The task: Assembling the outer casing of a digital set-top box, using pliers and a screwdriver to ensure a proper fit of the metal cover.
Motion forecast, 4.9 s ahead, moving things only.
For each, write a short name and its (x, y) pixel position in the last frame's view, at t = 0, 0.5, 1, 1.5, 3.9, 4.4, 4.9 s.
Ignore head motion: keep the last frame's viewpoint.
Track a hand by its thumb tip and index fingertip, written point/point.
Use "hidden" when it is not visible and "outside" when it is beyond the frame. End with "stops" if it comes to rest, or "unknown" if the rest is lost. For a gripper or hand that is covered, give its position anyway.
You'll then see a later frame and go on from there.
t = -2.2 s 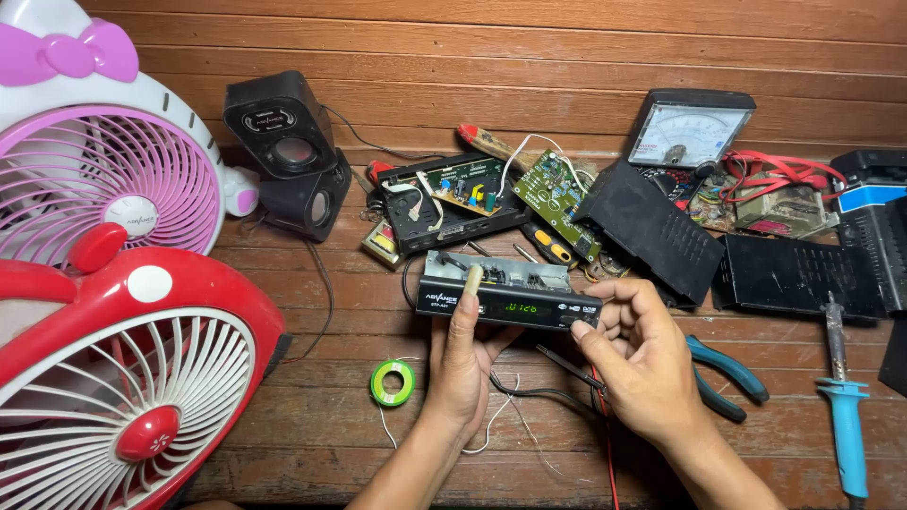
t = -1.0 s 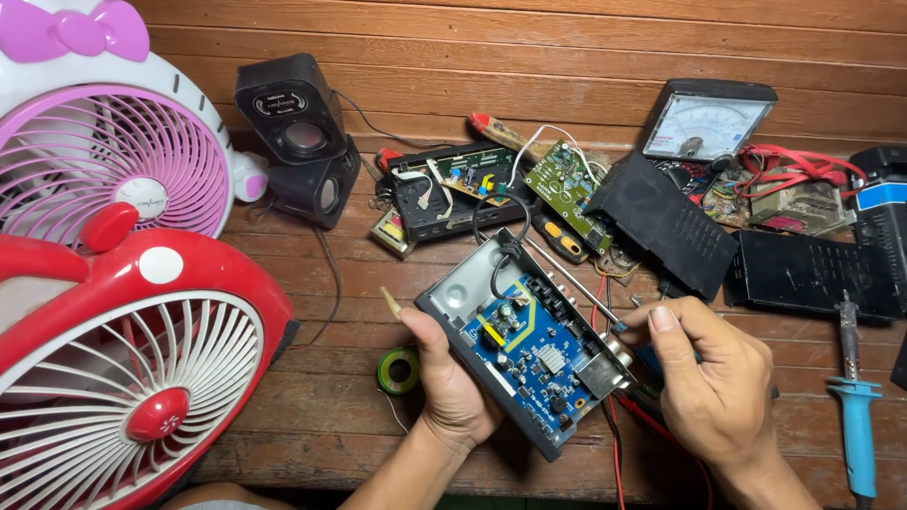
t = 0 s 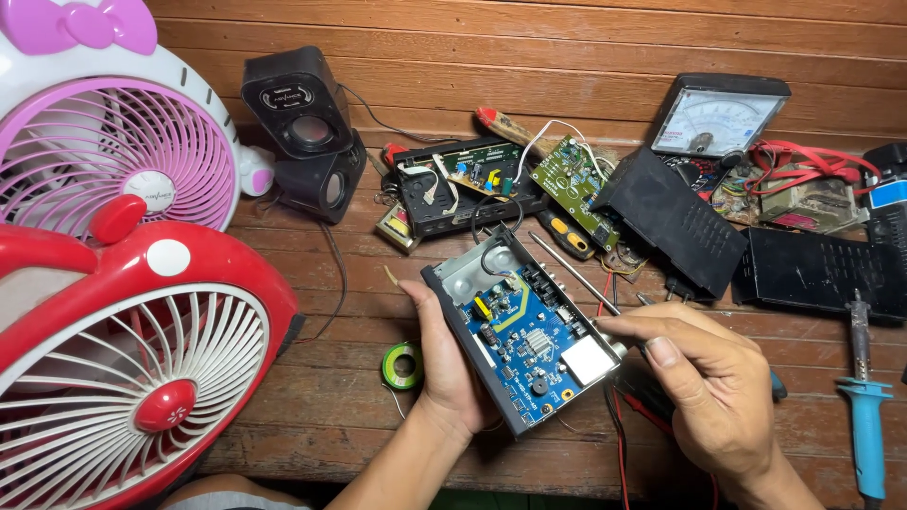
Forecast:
set-top box with blue circuit board: (519, 331) (518, 331) (517, 331) (519, 331) (517, 329) (501, 320) (408, 275)
left hand: (400, 282)/(514, 262) (399, 281)/(506, 255) (396, 283)/(493, 254) (398, 289)/(490, 252) (407, 279)/(484, 249) (386, 275)/(465, 235) (256, 280)/(355, 182)
right hand: (657, 341)/(606, 326) (649, 339)/(602, 325) (648, 332)/(598, 325) (643, 327)/(598, 319) unknown

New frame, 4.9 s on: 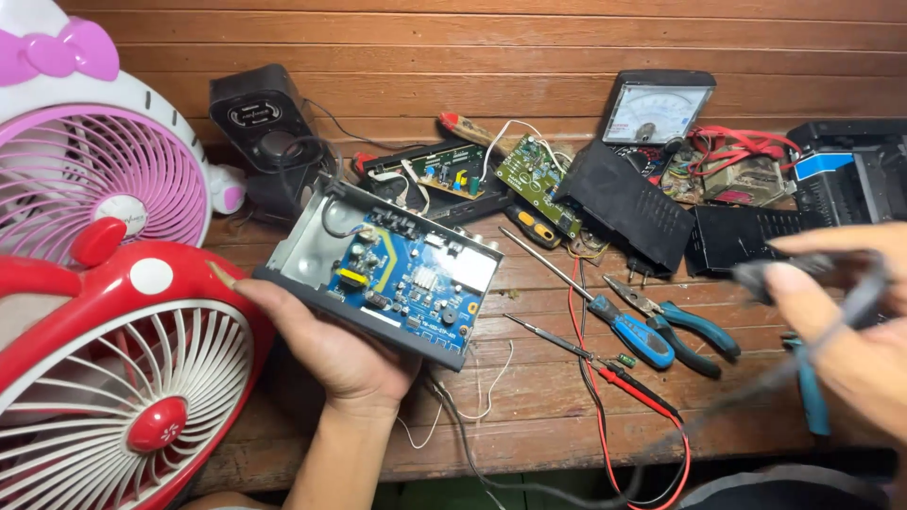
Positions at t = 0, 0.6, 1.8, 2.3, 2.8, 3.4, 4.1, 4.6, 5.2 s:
set-top box with blue circuit board: (385, 275) (398, 292) (462, 316) (467, 317) (476, 324) (485, 338) (480, 355) (477, 349) (470, 356)
black vented metal cover: (624, 207) (624, 207) (622, 197) (615, 207) (586, 270) (536, 317) (520, 325) (518, 312) (504, 319)
black power plug with cord: (779, 275) (615, 278) (601, 320) stops
left hand: (240, 290)/(327, 191) (288, 290)/(345, 231) (374, 290)/(426, 245) (387, 293)/(447, 245) (396, 302)/(457, 251) (436, 316)/(511, 287) (445, 319)/(498, 277) (426, 303)/(502, 274) (413, 304)/(483, 271)
right hand: (777, 274)/(781, 245) (614, 303)/(608, 265) (617, 256)/(655, 166) (595, 298)/(645, 193) (563, 351)/(621, 220) (532, 388)/(568, 250) (519, 394)/(541, 262) (519, 384)/(536, 256) (508, 389)/(528, 262)

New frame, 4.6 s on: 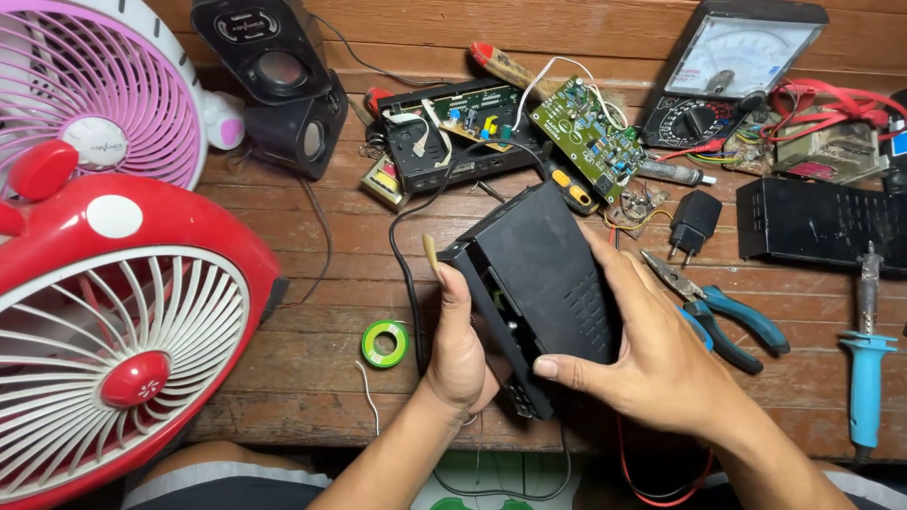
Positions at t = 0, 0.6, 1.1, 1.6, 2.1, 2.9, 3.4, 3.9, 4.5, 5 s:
set-top box with blue circuit board: (493, 323) (484, 330) (478, 322) (479, 322) (479, 326) (463, 316) (507, 296) (503, 312) (511, 327) (491, 336)
black vented metal cover: (546, 288) (528, 295) (529, 291) (531, 291) (522, 299) (504, 311) (497, 321) (745, 214) (690, 184) (568, 121)
left hand: (440, 268)/(529, 240) (424, 268)/(507, 235) (416, 273)/(497, 234) (423, 269)/(516, 243) (421, 261)/(490, 234) (405, 245)/(496, 237) (413, 255)/(480, 262) (406, 243)/(474, 238) (422, 270)/(431, 244) (370, 257)/(406, 238)
right hand: (538, 368)/(573, 224) (525, 373)/(563, 230) (525, 362)/(577, 230) (530, 356)/(575, 230) (571, 320)/(572, 242) (551, 353)/(559, 297) (530, 384)/(542, 314) (807, 244)/(813, 203) (733, 226)/(751, 184) (661, 78)/(652, 53)

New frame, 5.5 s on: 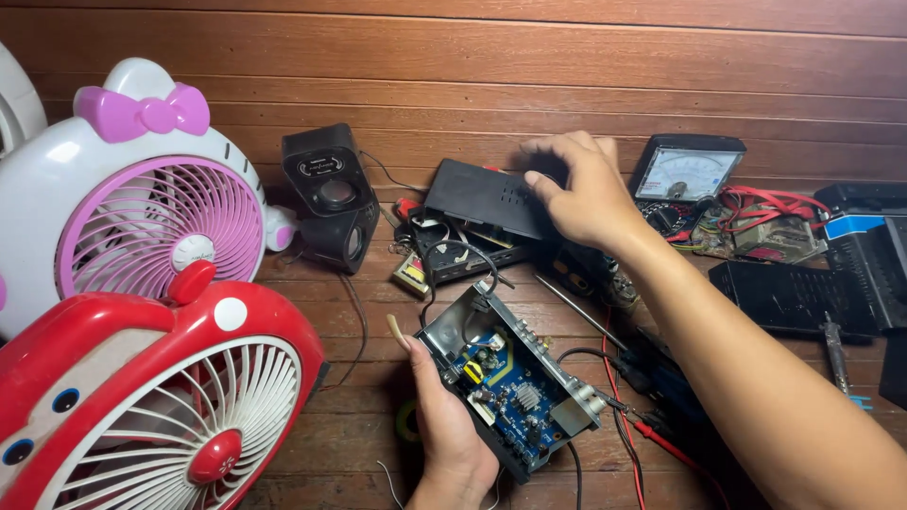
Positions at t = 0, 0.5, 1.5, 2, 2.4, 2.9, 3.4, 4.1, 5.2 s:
set-top box with blue circuit board: (506, 380) (510, 366) (558, 341) (552, 345) (549, 342) (552, 339) (551, 339) (542, 337) (671, 273)
left hand: (403, 330)/(453, 307) (404, 351)/(467, 307) (522, 362)/(511, 322) (520, 364)/(501, 324) (510, 357)/(500, 319) (515, 352)/(504, 315) (512, 348)/(507, 315) (500, 346)/(494, 322) (627, 463)/(625, 397)
right hand: (551, 164)/(545, 145) (618, 382)/(588, 351) (650, 325)/(618, 313) (642, 330)/(615, 318) (642, 335)/(612, 319) (647, 329)/(618, 321) (645, 330)/(617, 322) (579, 407)/(610, 303) (747, 360)/(695, 274)

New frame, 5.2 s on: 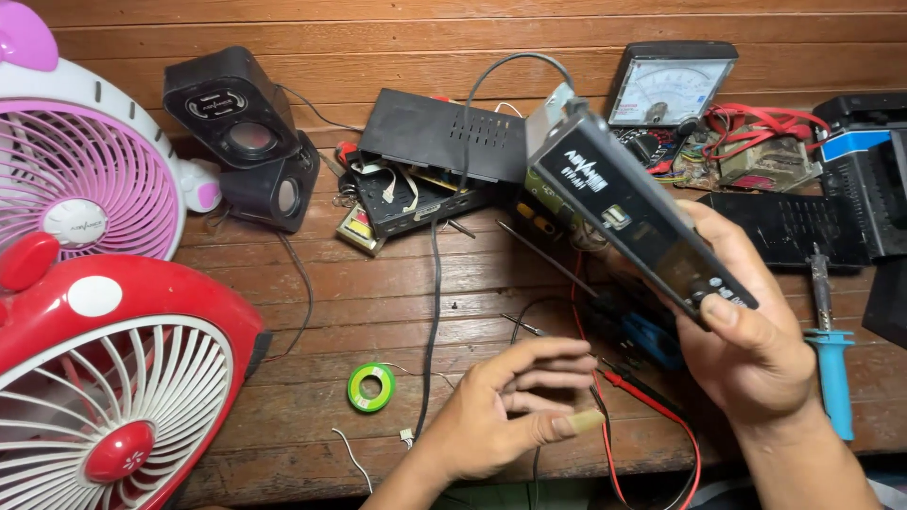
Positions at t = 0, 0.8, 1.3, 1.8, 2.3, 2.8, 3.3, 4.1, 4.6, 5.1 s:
set-top box with blue circuit board: (635, 210) (630, 208) (637, 203) (631, 216) (578, 243) (471, 284) (461, 282) (465, 283) stops
blue-handled soldering iron: (829, 340) (829, 340) (829, 340) (829, 340) (829, 340) (829, 340) (829, 340) (825, 364) (818, 331) (821, 331)
left hand: (581, 425)/(584, 352) (607, 497)/(631, 417) (607, 503)/(635, 428) (601, 463)/(611, 394) (554, 380)/(532, 305) (446, 304)/(454, 260) (433, 300)/(436, 264) (438, 302)/(431, 262) (441, 301)/(434, 262) (443, 301)/(444, 261)
right hand: (716, 310)/(664, 209) (719, 296)/(644, 246) (722, 293)/(650, 227) (710, 303)/(646, 233) (654, 333)/(650, 224) (501, 386)/(571, 270) (794, 331)/(847, 322) (821, 406)/(854, 413) (809, 370)/(848, 369) (816, 344)/(863, 335)

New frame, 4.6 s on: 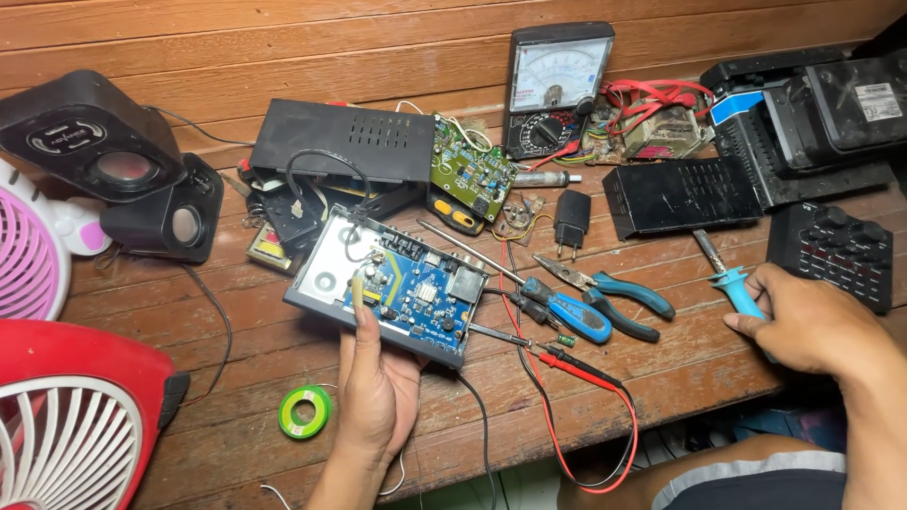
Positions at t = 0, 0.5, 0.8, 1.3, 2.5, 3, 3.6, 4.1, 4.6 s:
set-top box with blue circuit board: (390, 286) (394, 287) (413, 293) (416, 322) (409, 324) (418, 325) (398, 335) (406, 354) (421, 363)
black vented metal cover: (682, 197) (682, 197) (682, 197) (682, 197) (669, 198) (637, 220) (560, 298) (563, 321) (549, 315)
left hand: (363, 310)/(358, 270) (365, 311)/(367, 269) (361, 313)/(369, 267) (361, 313)/(375, 267) (353, 311)/(369, 279) (370, 314)/(381, 273) (356, 332)/(360, 292) (381, 330)/(383, 298) (411, 337)/(415, 306)
right hand: (729, 319)/(761, 313) (730, 295)/(768, 280) (623, 319)/(633, 306) (493, 375)/(501, 350) (649, 240)/(622, 161) (633, 309)/(699, 128) (501, 297)/(560, 224) (493, 307)/(546, 255) (502, 276)/(511, 219)

